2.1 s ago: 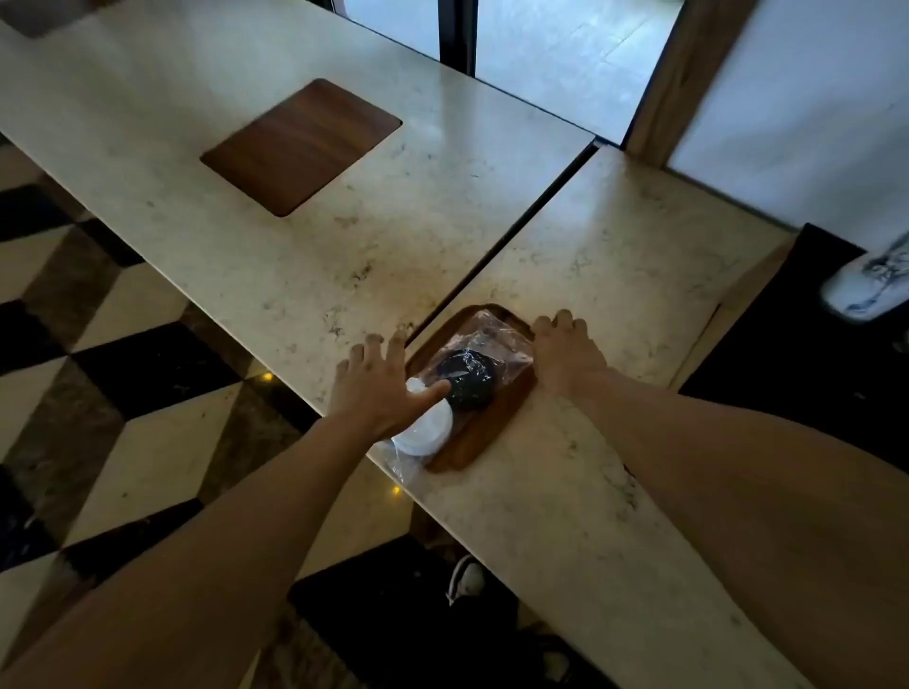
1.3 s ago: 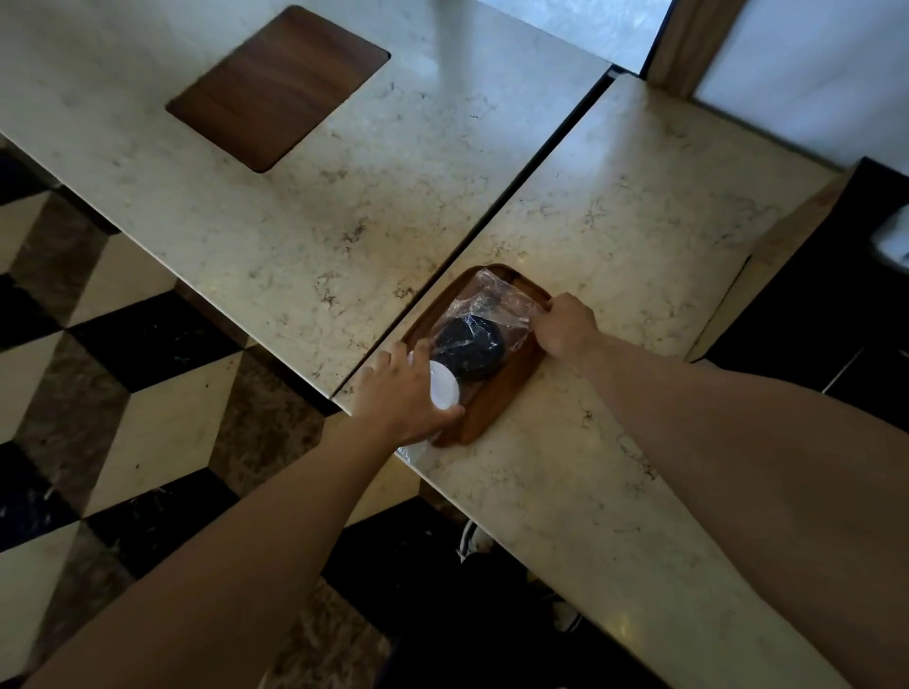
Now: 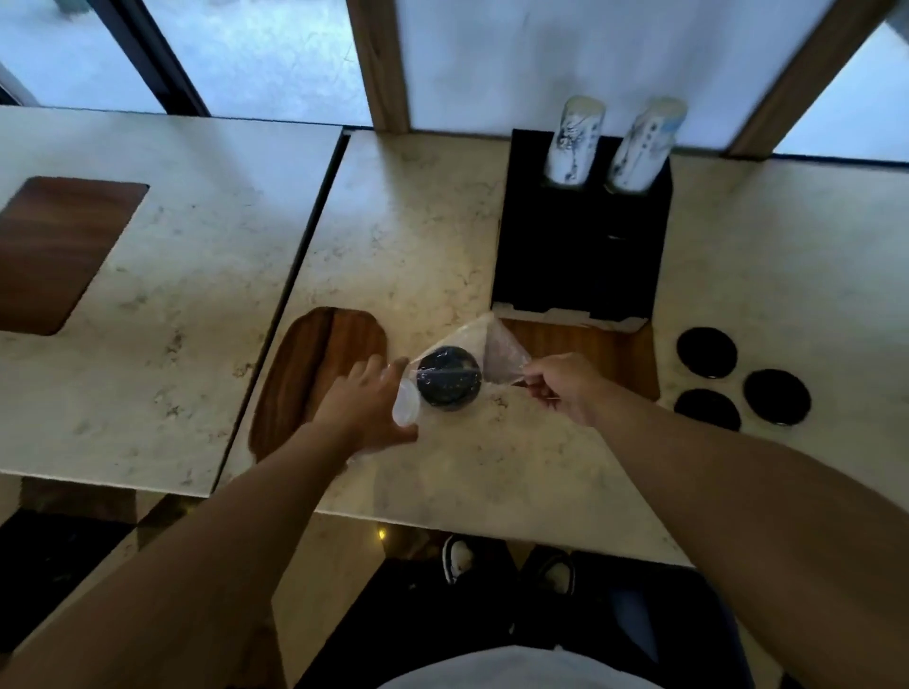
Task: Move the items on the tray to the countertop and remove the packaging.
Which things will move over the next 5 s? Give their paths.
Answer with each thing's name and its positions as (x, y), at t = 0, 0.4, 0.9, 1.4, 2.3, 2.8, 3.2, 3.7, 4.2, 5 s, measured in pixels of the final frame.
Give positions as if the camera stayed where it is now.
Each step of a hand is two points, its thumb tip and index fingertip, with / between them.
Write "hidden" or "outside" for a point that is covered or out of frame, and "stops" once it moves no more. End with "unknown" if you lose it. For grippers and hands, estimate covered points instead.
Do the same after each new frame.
clear plastic bag: (454, 372) (526, 397) (534, 418) (520, 410) (503, 419) (513, 419) (515, 420) (516, 413) (515, 414) (505, 415)
black cup lid: (449, 376) (519, 401) (527, 421) (537, 416) (545, 425) (545, 425) (545, 425) (545, 425) (534, 421) (530, 418)
white cup lid: (405, 403) (473, 410) (479, 420) (462, 401) (462, 401) (462, 401) (462, 401) (462, 401) (462, 401) (441, 403)
left hand: (423, 436)/(407, 356) (470, 444)/(484, 364) (474, 454)/(495, 372) (554, 447)/(541, 370) (560, 451)/(541, 379) (561, 452)/(542, 379) (562, 453)/(543, 379) (558, 458)/(546, 374) (542, 457)/(523, 368) (508, 451)/(498, 380)
right hand: (525, 375)/(527, 379) (590, 435)/(594, 439) (593, 465)/(596, 471) (584, 409)/(602, 428) (575, 416)/(588, 424) (607, 422)/(629, 443) (622, 425)/(630, 431) (611, 401)/(603, 395) (599, 419)/(586, 415) (556, 414)/(552, 420)

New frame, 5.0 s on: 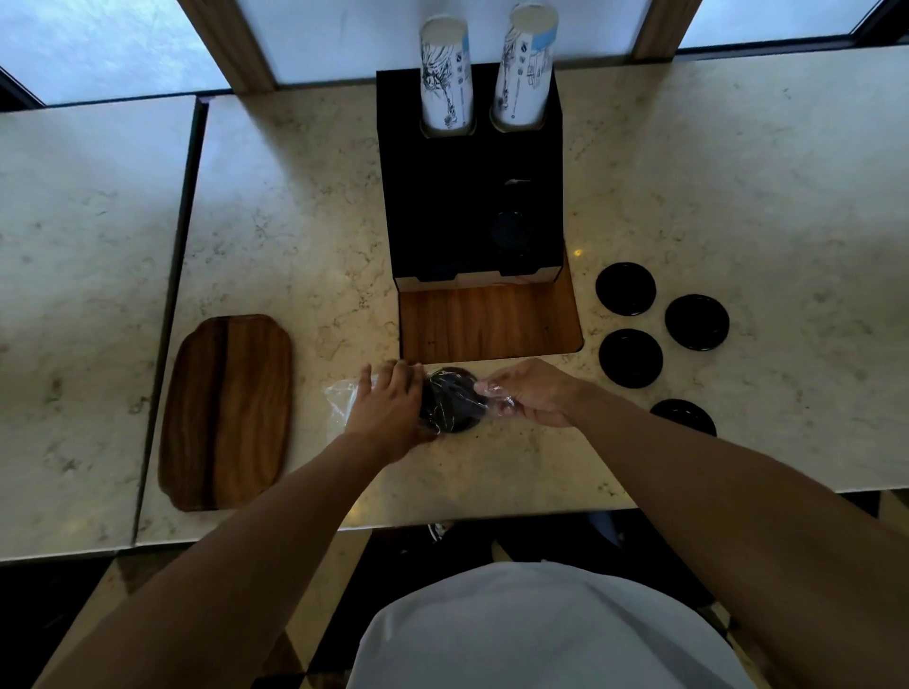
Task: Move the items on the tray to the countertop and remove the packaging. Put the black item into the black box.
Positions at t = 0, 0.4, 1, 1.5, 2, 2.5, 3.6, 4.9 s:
clear plastic bag: (426, 401) (428, 400) (426, 403) (443, 398) (455, 390) (446, 385) stops
black cup lid: (452, 399) (456, 397) (469, 406) (495, 391) (542, 317) (520, 217) (514, 219) (510, 224)
left hand: (439, 434)/(418, 361) (441, 429)/(420, 365) (440, 418)/(421, 365) (447, 433)/(421, 360) (453, 432)/(426, 356) (452, 429)/(425, 356) (453, 416)/(425, 353) (453, 416)/(423, 355)
right hand: (476, 391)/(476, 395) (469, 380)/(479, 392) (486, 399)/(493, 402) (516, 381)/(517, 384) (569, 307)/(564, 311) (542, 212)/(548, 215) (531, 204)/(527, 212) (502, 261)/(527, 198)

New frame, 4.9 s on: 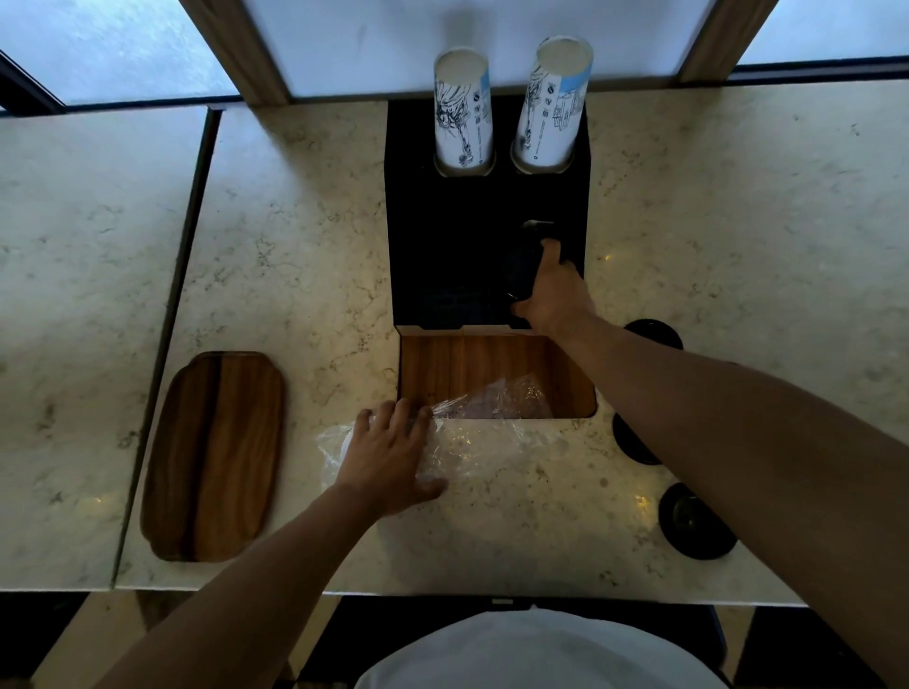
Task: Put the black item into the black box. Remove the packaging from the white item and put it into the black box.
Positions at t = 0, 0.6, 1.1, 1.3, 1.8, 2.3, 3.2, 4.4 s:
clear plastic bag: (446, 438) (448, 433) (442, 433) (444, 443) (417, 454) (423, 447) (423, 446) (431, 454)
white cup lid: hidden (348, 446) (381, 452) (394, 454) (367, 457) (379, 453) (391, 451) (455, 452)
left hand: (448, 481)/(422, 407) (450, 483)/(422, 393) (444, 485)/(408, 391) (422, 500)/(375, 396) (378, 510)/(344, 422) (374, 494)/(357, 433) (385, 489)/(341, 427) (406, 497)/(344, 430)
right hand: (514, 310)/(546, 242) (521, 309)/(565, 238) (526, 406)/(526, 400) (497, 425)/(490, 425) (454, 457)/(445, 446) (447, 440)/(433, 436) (451, 434)/(431, 430) (504, 448)/(479, 427)

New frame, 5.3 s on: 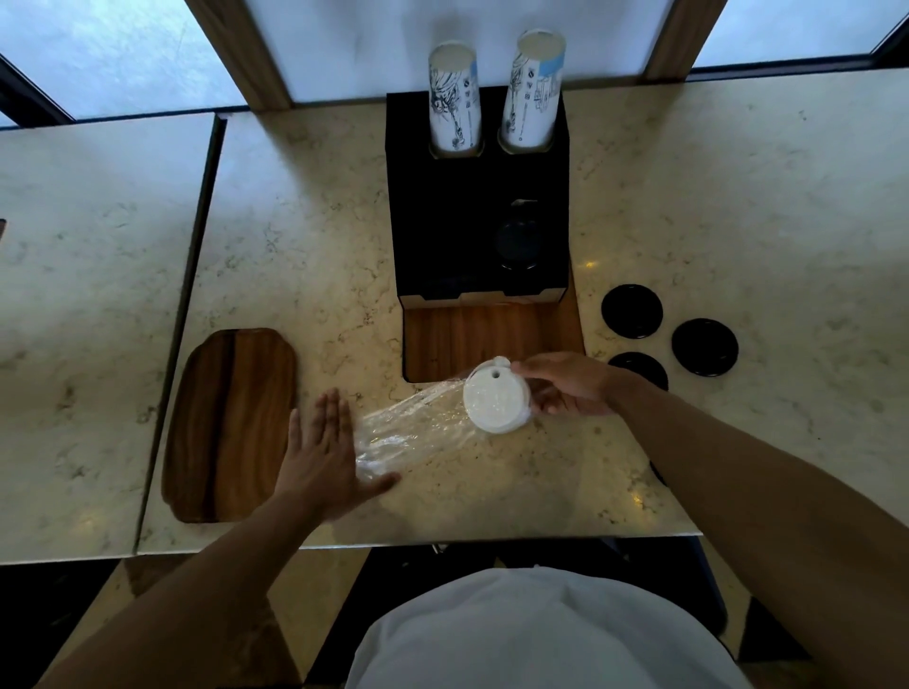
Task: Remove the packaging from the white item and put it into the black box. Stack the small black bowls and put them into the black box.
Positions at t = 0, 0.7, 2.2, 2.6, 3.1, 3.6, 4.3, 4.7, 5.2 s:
clear plastic bag: (426, 422) (420, 432) (445, 394) stops
white cup lid: (497, 396) (488, 406) (445, 284) (437, 257) (441, 255) (441, 248) (441, 261) stops
left hand: (400, 469)/(346, 394) (433, 451)/(423, 425) (418, 275)/(419, 281) (410, 236)/(421, 260) (407, 210)/(435, 244) (439, 208)/(435, 254) (435, 251)/(424, 241) (480, 297)/(477, 288) (570, 350)/(573, 355)
right hand: (510, 370)/(506, 382) (499, 392)/(507, 399) (464, 261)/(475, 269) (448, 252)/(459, 250) (431, 268)/(440, 274) (432, 271)/(440, 276) (465, 277)/(466, 245) (534, 304)/(531, 295) (612, 396)/(643, 370)

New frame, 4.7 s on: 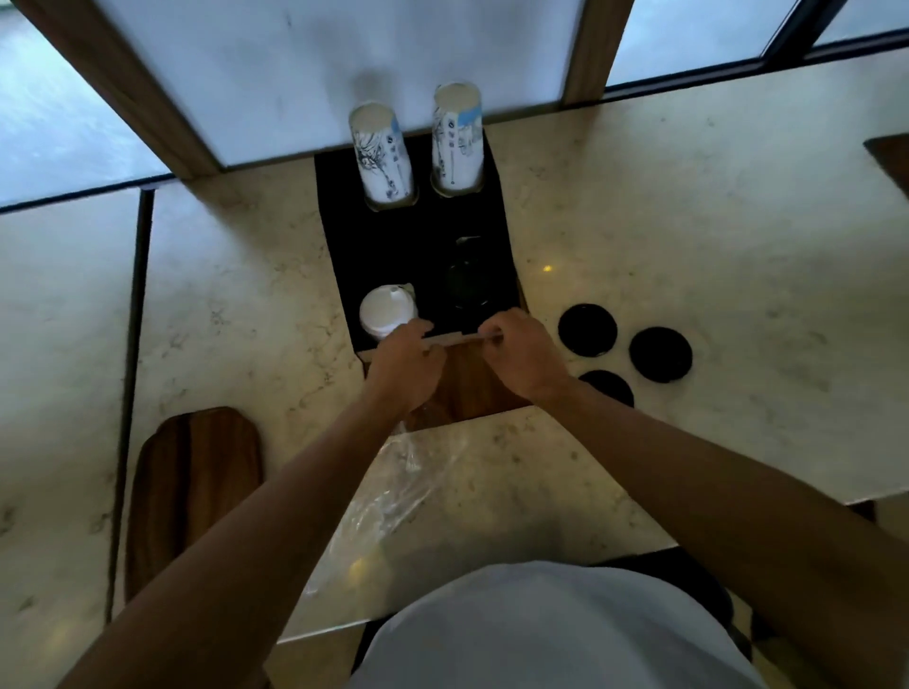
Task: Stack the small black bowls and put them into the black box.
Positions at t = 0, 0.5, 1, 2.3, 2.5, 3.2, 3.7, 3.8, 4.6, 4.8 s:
small black bowl-like lid: (606, 389) (591, 394) (558, 403) (545, 438) (543, 439) (556, 447) (555, 434) (553, 433) (568, 406) (571, 392)
small black bowl-like lid: hidden (661, 470) (661, 470) (661, 470) (657, 468) (584, 451) (574, 437) (571, 437) (587, 399) (590, 381)
left hand: (433, 345)/(430, 334) (530, 382)/(534, 386) (566, 404)/(562, 405) (557, 431)/(554, 427) (557, 430)/(552, 427) (585, 439)/(586, 431) (572, 435)/(571, 422) (570, 435)/(569, 421) (583, 398)/(584, 388) (587, 382)/(584, 371)
right hand: (488, 342)/(484, 333) (579, 417)/(605, 386) (549, 431)/(586, 377) (633, 488)/(692, 436) (626, 485)/(680, 431) (574, 485)/(609, 398) (601, 422)/(593, 414) (598, 422)/(589, 415) (611, 386)/(597, 379) (638, 360)/(640, 365)

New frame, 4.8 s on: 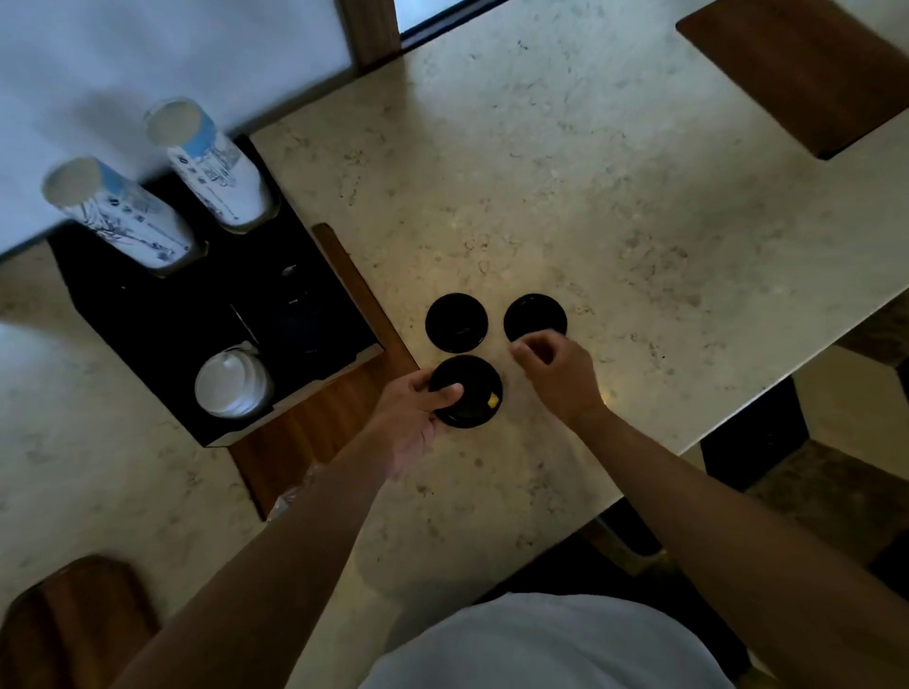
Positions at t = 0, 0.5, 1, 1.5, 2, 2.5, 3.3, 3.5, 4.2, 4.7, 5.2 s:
small black bowl-like lid: (535, 320) (531, 316) (454, 393) (440, 410) (439, 419) (429, 420) (403, 405) (397, 401) (406, 404) hidden hidden
small black bowl-like lid: (456, 322) (456, 322) (456, 322) (456, 322) (456, 322) (456, 322) (456, 322) (452, 323) (443, 379) (423, 431) (424, 456)
left hand: (462, 393)/(461, 376) (454, 382)/(451, 368) (409, 361)/(438, 386) (434, 420)/(434, 397) (433, 421)/(433, 404) (422, 420)/(426, 407) (399, 409)/(392, 388) (394, 406)/(388, 386) (399, 407)/(405, 392) (412, 427)/(418, 412) (386, 417)/(417, 430)
right hand: (512, 346)/(518, 347) (507, 338)/(543, 307) (468, 432)/(459, 327) (462, 397)/(457, 356) (458, 392)/(455, 381) (447, 397)/(440, 383) (452, 343)/(466, 310) (443, 360)/(457, 289) (417, 406)/(449, 345) (418, 470)/(424, 367) (429, 498)/(414, 384)

